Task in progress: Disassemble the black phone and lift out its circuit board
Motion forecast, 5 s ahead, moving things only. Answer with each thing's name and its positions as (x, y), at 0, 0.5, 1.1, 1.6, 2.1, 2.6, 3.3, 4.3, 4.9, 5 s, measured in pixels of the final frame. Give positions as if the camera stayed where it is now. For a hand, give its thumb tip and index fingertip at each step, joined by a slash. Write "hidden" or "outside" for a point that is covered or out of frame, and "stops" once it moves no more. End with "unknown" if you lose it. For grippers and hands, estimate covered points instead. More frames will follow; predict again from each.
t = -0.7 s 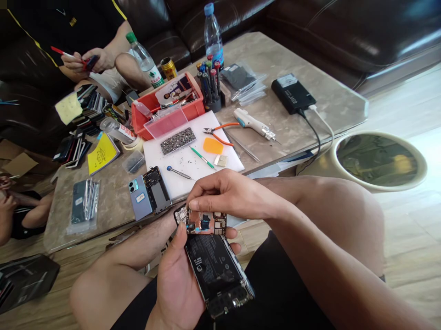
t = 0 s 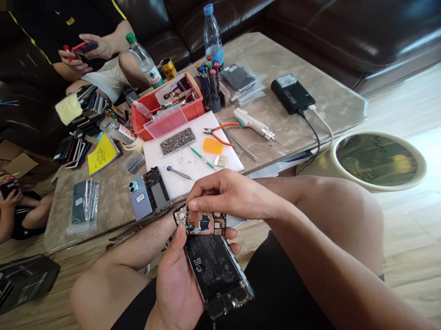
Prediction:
right hand: (181, 214)/(191, 214) (182, 214)/(192, 214) (182, 214)/(192, 214) (182, 214)/(192, 214) (186, 212)/(192, 215) (185, 212)/(193, 214) (188, 208)/(193, 214) (182, 214)/(193, 214) stops

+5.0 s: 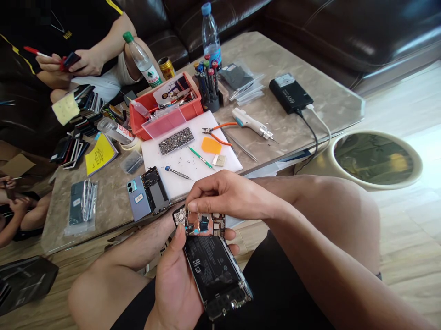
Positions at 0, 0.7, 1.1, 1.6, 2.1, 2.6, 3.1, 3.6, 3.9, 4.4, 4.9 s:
right hand: (180, 215)/(191, 214) (182, 214)/(191, 214) (185, 211)/(191, 214) (186, 209)/(191, 214) stops

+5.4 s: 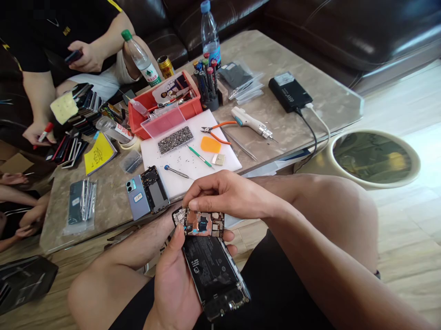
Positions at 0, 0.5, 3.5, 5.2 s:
opened black phone body: (212, 268) (212, 267) outside (33, 309)
phone circuit board with copper foil: (204, 224) (205, 224) outside outside
left hand: (187, 225)/(211, 221) (187, 225)/(210, 220) outside outside

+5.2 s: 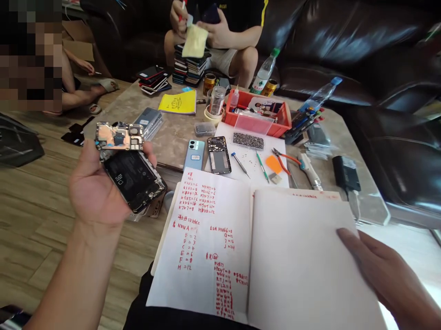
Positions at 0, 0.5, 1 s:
opened black phone body: (132, 174) (167, 210) (151, 221)
phone circuit board with copper foil: (118, 137) (166, 177) (148, 189)
left hand: (83, 138)/(122, 134) (149, 180)/(171, 178) (139, 194)/(158, 190)

